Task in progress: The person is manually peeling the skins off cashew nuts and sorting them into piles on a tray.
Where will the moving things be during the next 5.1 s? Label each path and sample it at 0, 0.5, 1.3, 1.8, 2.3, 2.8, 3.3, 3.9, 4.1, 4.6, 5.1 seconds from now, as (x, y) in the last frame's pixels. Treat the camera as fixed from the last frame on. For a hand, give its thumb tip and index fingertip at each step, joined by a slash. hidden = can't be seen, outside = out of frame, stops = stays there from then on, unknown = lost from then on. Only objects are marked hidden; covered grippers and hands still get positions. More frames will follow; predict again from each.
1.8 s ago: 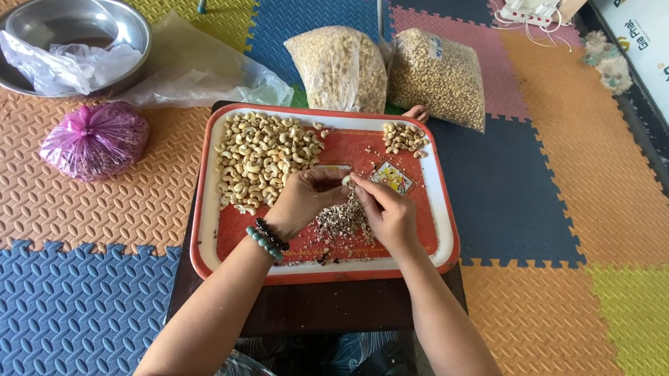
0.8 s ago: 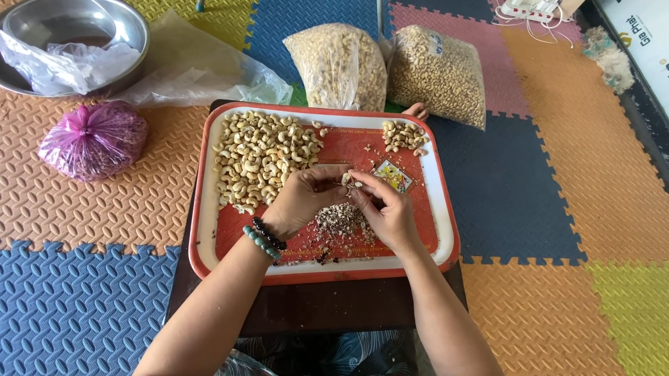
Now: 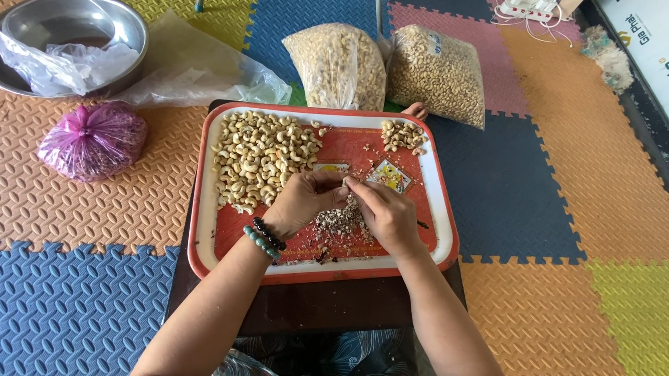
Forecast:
small dark peeling knife: (383, 203) (374, 200) (371, 201) (393, 180) (441, 147) (388, 162) (382, 187) (370, 199) stops
cashew nut: (345, 183) (347, 179) (345, 180) (373, 174) hidden hidden hidden hidden hidden hidden hidden
left hand: (344, 193)/(346, 178) (344, 189)/(345, 173) (343, 189)/(344, 176) (336, 173)/(343, 177) (302, 153)/(303, 150) (338, 172)/(341, 157) (335, 172)/(343, 166) (338, 178)/(343, 164) (341, 182)/(346, 163) (340, 183)/(344, 163) (339, 185)/(344, 171)
right hand: (359, 192)/(349, 179) (354, 189)/(349, 172) (356, 191)/(351, 174) (379, 169)/(373, 158) (432, 148)/(438, 122) (364, 159)/(380, 128) (360, 176)/(362, 151) (351, 189)/(348, 174) (352, 190)/(350, 174) (354, 189)/(353, 166) (353, 190)/(350, 176)

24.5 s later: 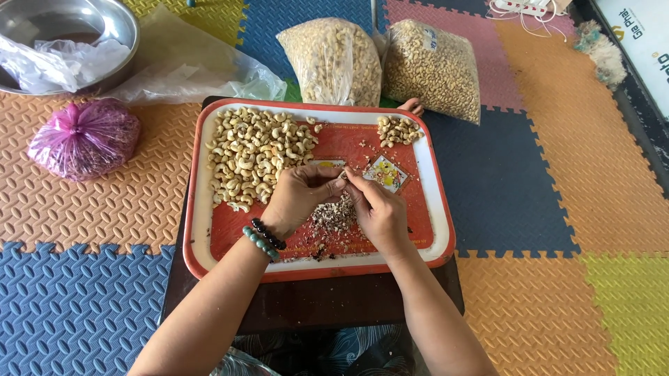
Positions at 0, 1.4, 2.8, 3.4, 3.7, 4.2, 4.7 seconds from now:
small dark peeling knife: (371, 203) (374, 194) (381, 202) (370, 194) (368, 195) (401, 145) (365, 159)
left hand: (340, 183)/(337, 175) (340, 179)/(338, 167) (337, 176)/(340, 175) (339, 180)/(334, 162) (315, 165)/(317, 154) (319, 168)/(322, 152) (330, 178)/(332, 159)
right hand: (350, 186)/(346, 172) (355, 181)/(350, 166) (355, 183)/(346, 170) (350, 182)/(344, 169) (349, 187)/(343, 167) (394, 146)/(396, 115) (341, 157)/(349, 121)

